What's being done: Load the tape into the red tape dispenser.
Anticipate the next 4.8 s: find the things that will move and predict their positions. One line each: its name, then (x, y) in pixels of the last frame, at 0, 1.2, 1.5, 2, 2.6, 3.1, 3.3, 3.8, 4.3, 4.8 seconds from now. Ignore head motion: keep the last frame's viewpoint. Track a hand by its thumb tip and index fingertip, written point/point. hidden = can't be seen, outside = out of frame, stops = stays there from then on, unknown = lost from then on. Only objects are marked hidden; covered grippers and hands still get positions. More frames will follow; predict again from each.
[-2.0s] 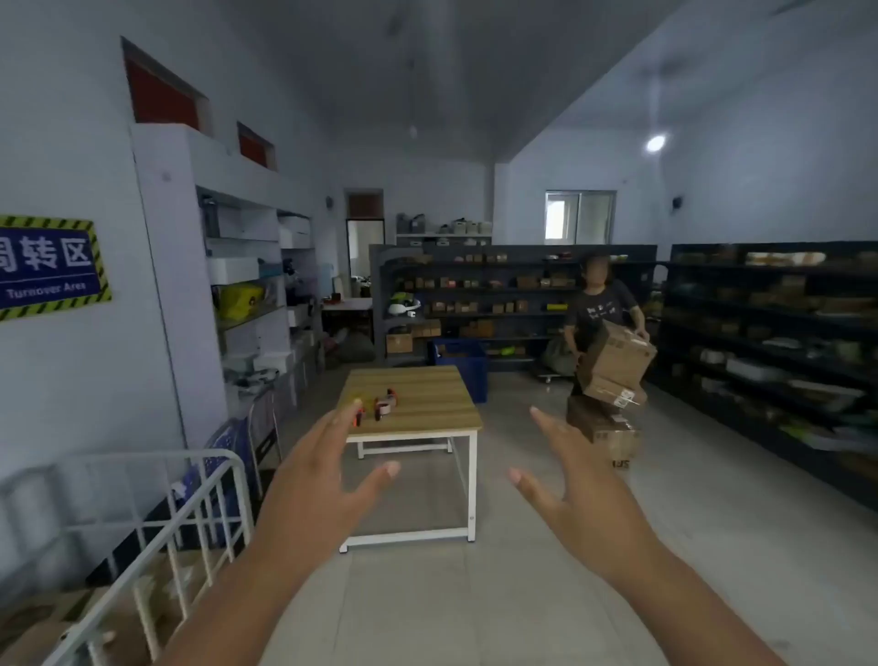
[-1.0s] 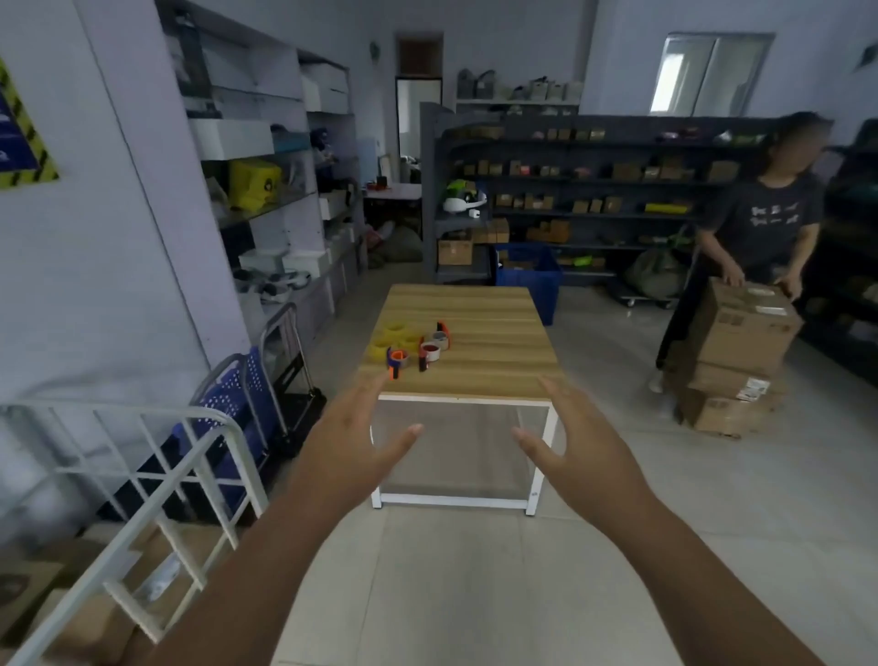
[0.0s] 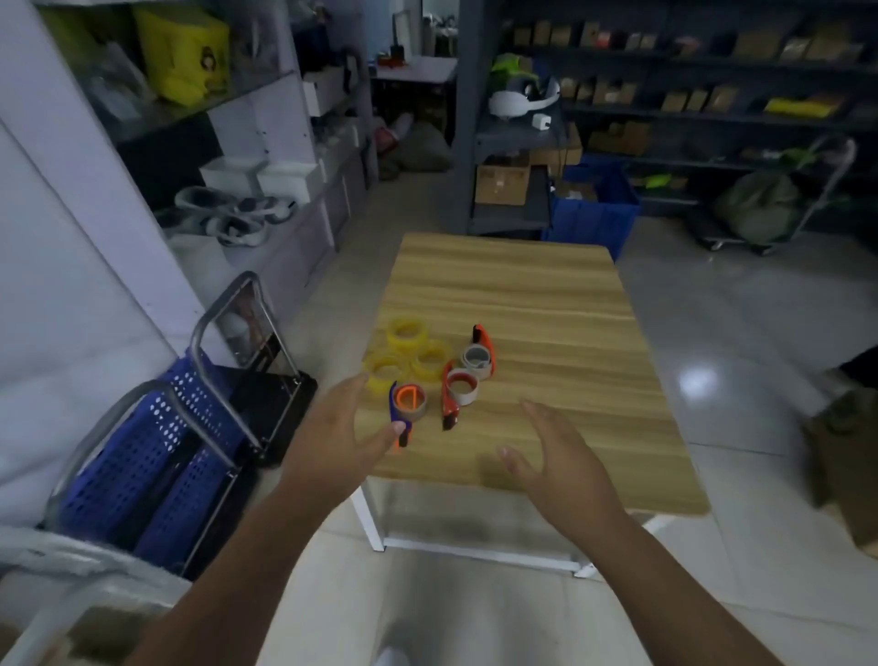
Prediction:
red tape dispenser: (454, 394) (453, 385) (470, 391) (467, 389) (475, 383) stops
nearly empty tape roll: (462, 386) (463, 376) (483, 387) (484, 380) (521, 369) (523, 353) (530, 333) stops
yellow tape roll: (429, 361) (429, 361) (429, 361) (429, 361) (429, 361) (430, 362) (433, 360) (476, 346) (499, 373) (491, 393)
left hand: (399, 422)/(366, 370) (442, 386)/(440, 392) (458, 379)/(453, 385) (457, 389)/(450, 390) (460, 383)/(452, 391) (425, 369)/(425, 364) (433, 365)/(435, 357) (485, 359)/(479, 349) (487, 360)/(482, 357) (476, 377)/(475, 369)
right hand: (501, 445)/(523, 395) (473, 401)/(475, 389) (479, 419)/(487, 410) (476, 411)/(489, 379) (514, 405)/(536, 380) (522, 400)/(544, 366) (503, 373)/(518, 349) (492, 339)/(493, 323) (512, 362)/(509, 352) (503, 377)/(506, 365)

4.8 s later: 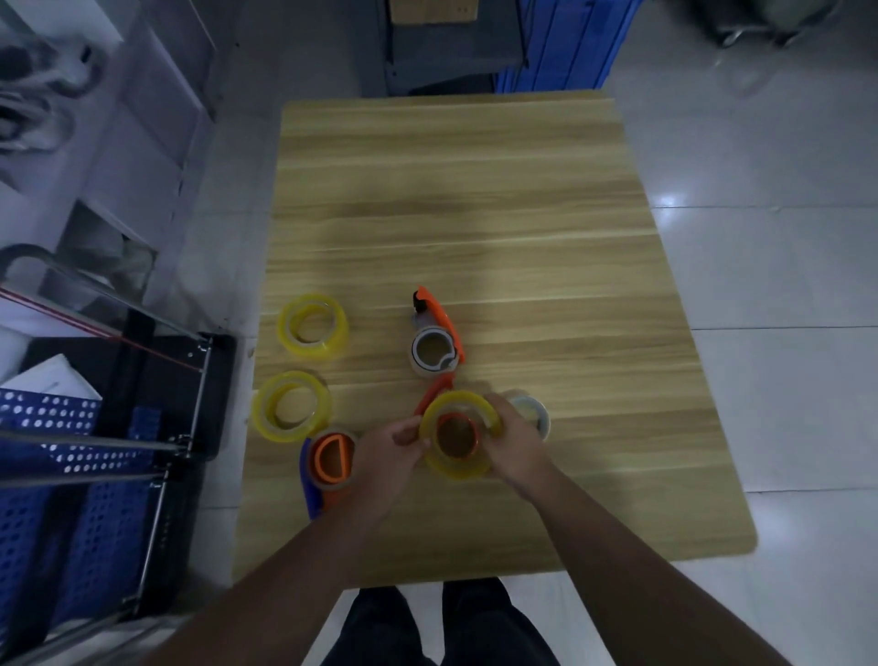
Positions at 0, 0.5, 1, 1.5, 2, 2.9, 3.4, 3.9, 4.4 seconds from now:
red tape dispenser: (439, 419) (421, 434) (421, 420) (425, 421) (422, 420) (434, 417) (434, 417) (435, 419) (434, 425)
yellow tape roll: (460, 434) (462, 452) (452, 431) (455, 442) (453, 434) (453, 430) (455, 429) (454, 434) (453, 440)
left hand: (432, 439)/(430, 419) (410, 457)/(405, 438) (400, 447)/(401, 423) (403, 441)/(409, 413) (404, 440)/(402, 410) (409, 435)/(407, 400) (404, 430)/(411, 394) (406, 433)/(414, 397) (407, 449)/(402, 416)
right hand: (476, 424)/(479, 392) (490, 430)/(476, 424) (474, 406)/(467, 402) (457, 425)/(433, 408) (444, 474)/(441, 397) (454, 470)/(480, 403) (477, 449)/(491, 369) (463, 475)/(460, 385) (468, 480)/(446, 398)

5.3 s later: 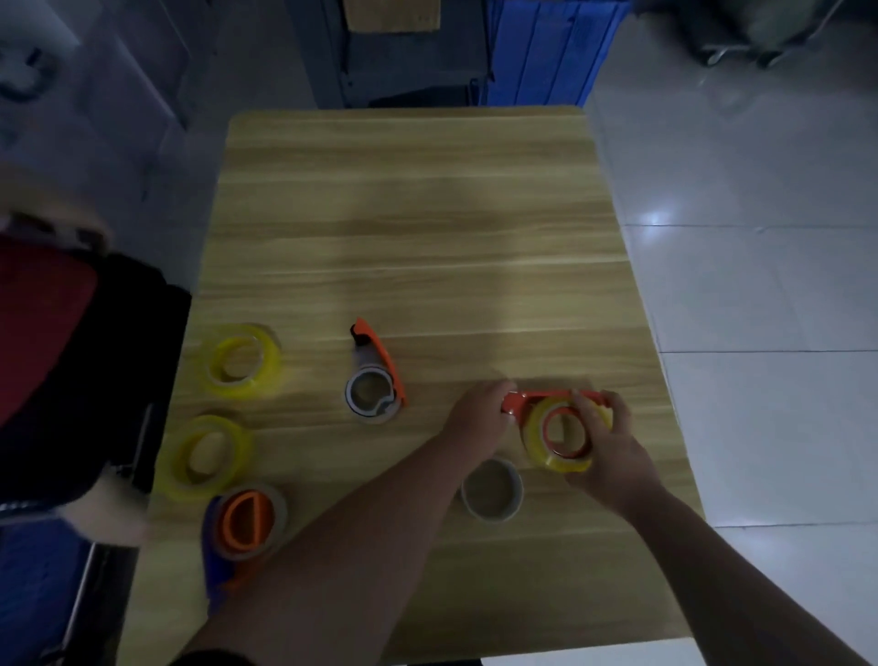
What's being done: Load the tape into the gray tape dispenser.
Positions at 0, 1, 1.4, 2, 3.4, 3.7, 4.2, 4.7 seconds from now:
gray tape dispenser with orange handle: (372, 376) (367, 377) (416, 403) (445, 439) (316, 505) (307, 499) (287, 505) (287, 512)
blue and orange tape dispenser: (239, 536) (250, 536) (316, 507) (398, 376) (390, 378) stops
nearly empty tape roll: (370, 393) (371, 396) (423, 416) (460, 455) (360, 500) (359, 491) (357, 494) (379, 456)
left hand: (508, 415)/(512, 382) (239, 569)/(211, 513) (279, 515)/(292, 482) (374, 368)/(370, 351) (307, 499)/(290, 477) (310, 498)/(294, 481) (310, 498)/(294, 482) (314, 496)/(301, 486)
right hand: (562, 479)/(578, 391) (355, 435)/(367, 411) (417, 448)/(426, 425) (455, 500)/(462, 472) (352, 531)/(392, 456) (342, 521)/(389, 450) (349, 529)/(377, 463) (370, 491)/(405, 421)

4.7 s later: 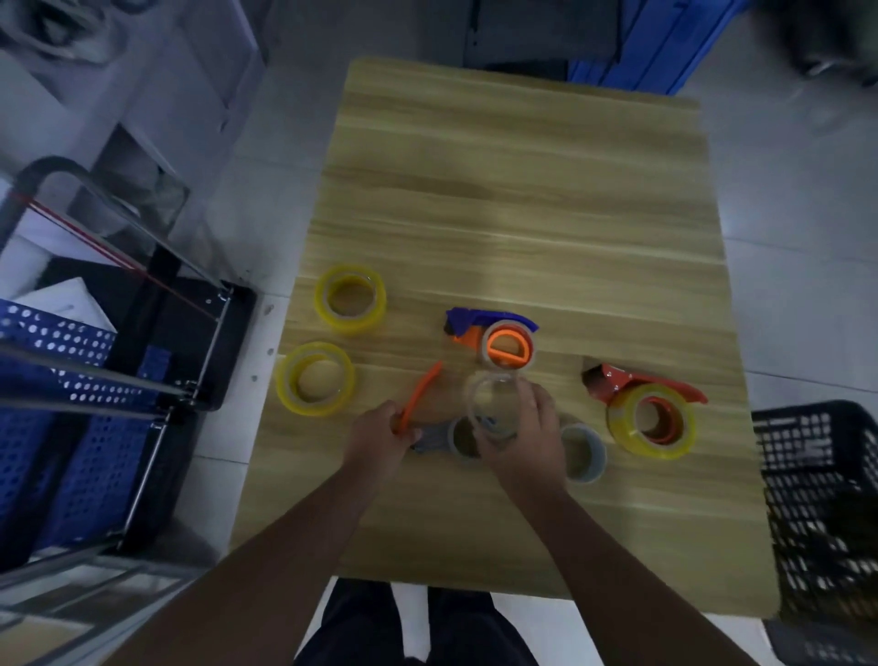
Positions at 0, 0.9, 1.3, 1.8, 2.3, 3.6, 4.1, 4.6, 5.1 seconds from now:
nearly empty tape roll: (495, 404) (532, 400) (542, 403) stops
yellow tape roll: (316, 378) (314, 375) (329, 369) (419, 368) (474, 369) (418, 415) (426, 431) stops
left hand: (420, 430)/(407, 420) (357, 409)/(336, 373) (323, 384)/(322, 375) (385, 334)/(408, 340) (464, 398)/(468, 372) (427, 356)/(435, 369) (426, 372)/(449, 366) (421, 372)/(440, 362) (421, 374)/(438, 362)
right hand: (477, 434)/(519, 377) (520, 417)/(520, 393) (505, 412)/(498, 399) (422, 412)/(432, 370) (468, 373)/(465, 360) (456, 391)/(445, 378) (458, 388)/(446, 379) (466, 391)/(453, 380) (465, 390)/(459, 389)

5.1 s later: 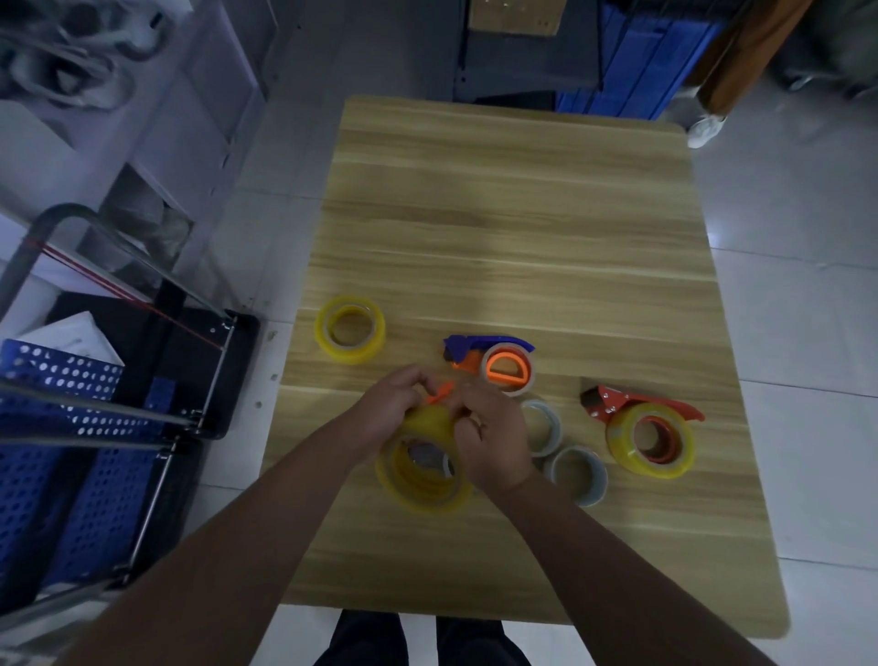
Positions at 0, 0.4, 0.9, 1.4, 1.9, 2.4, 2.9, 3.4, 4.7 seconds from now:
yellow tape roll: (425, 459) (426, 458) (429, 459) (430, 469) (426, 473) (402, 462) (408, 469) (391, 473) (498, 523)
left hand: (420, 405)/(436, 394) (418, 403)/(433, 394) (420, 407)/(432, 395) (421, 414)/(434, 402) (418, 416)/(430, 404) (406, 413)/(423, 401) (411, 416)/(426, 405) (395, 417)/(410, 414) (485, 438)/(490, 416)
right hand: (462, 420)/(456, 420) (471, 422)/(456, 419) (476, 414)/(464, 425) (473, 418)/(462, 432) (471, 425)/(459, 438) (445, 442)/(442, 438) (456, 438)/(452, 444) (430, 449)/(425, 429) (464, 438)/(454, 440)

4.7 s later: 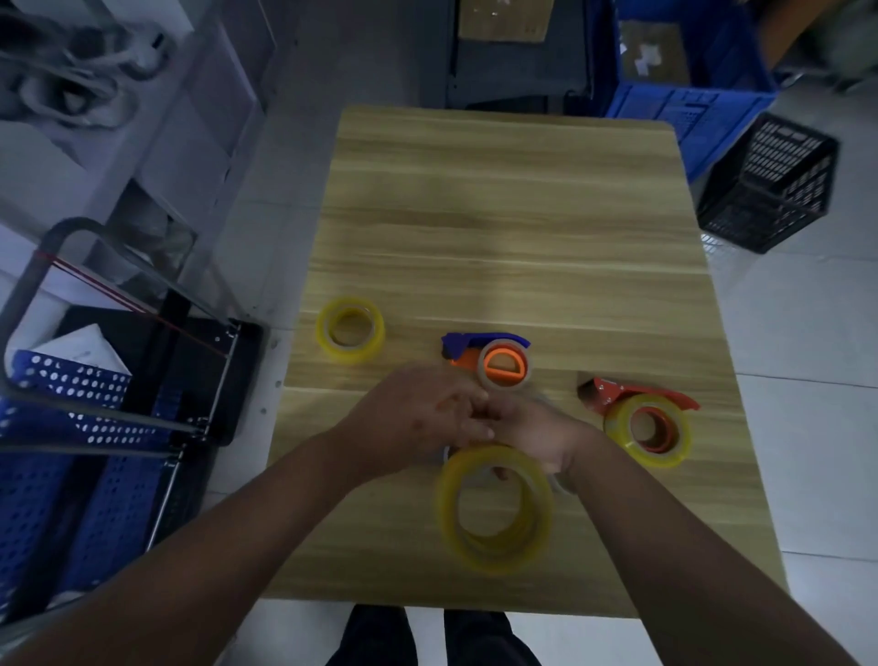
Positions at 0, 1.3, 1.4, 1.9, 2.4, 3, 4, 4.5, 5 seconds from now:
gray tape dispenser with orange handle: hidden (457, 436) (457, 438) (453, 436) (441, 434) (422, 417) (413, 415) (408, 421) (408, 430)
yellow tape roll: (494, 507) (478, 442) (476, 447) (468, 460) (456, 462) (460, 452) (458, 472) (464, 478) (466, 476)
left hand: (479, 426)/(484, 405) (428, 443)/(426, 446) (427, 448)/(423, 450) (419, 463)/(418, 467) (412, 458)/(412, 463) (406, 448)/(406, 450) (396, 428)/(405, 417) (413, 432)/(416, 417) (419, 417)/(414, 411)
right hand: (460, 427)/(451, 430) (502, 426)/(508, 407) (500, 432)/(502, 412) (488, 447)/(491, 432) (468, 455)/(496, 430) (435, 492)/(424, 447) (419, 454)/(420, 452) (429, 459)/(426, 459) (437, 446)/(435, 444)

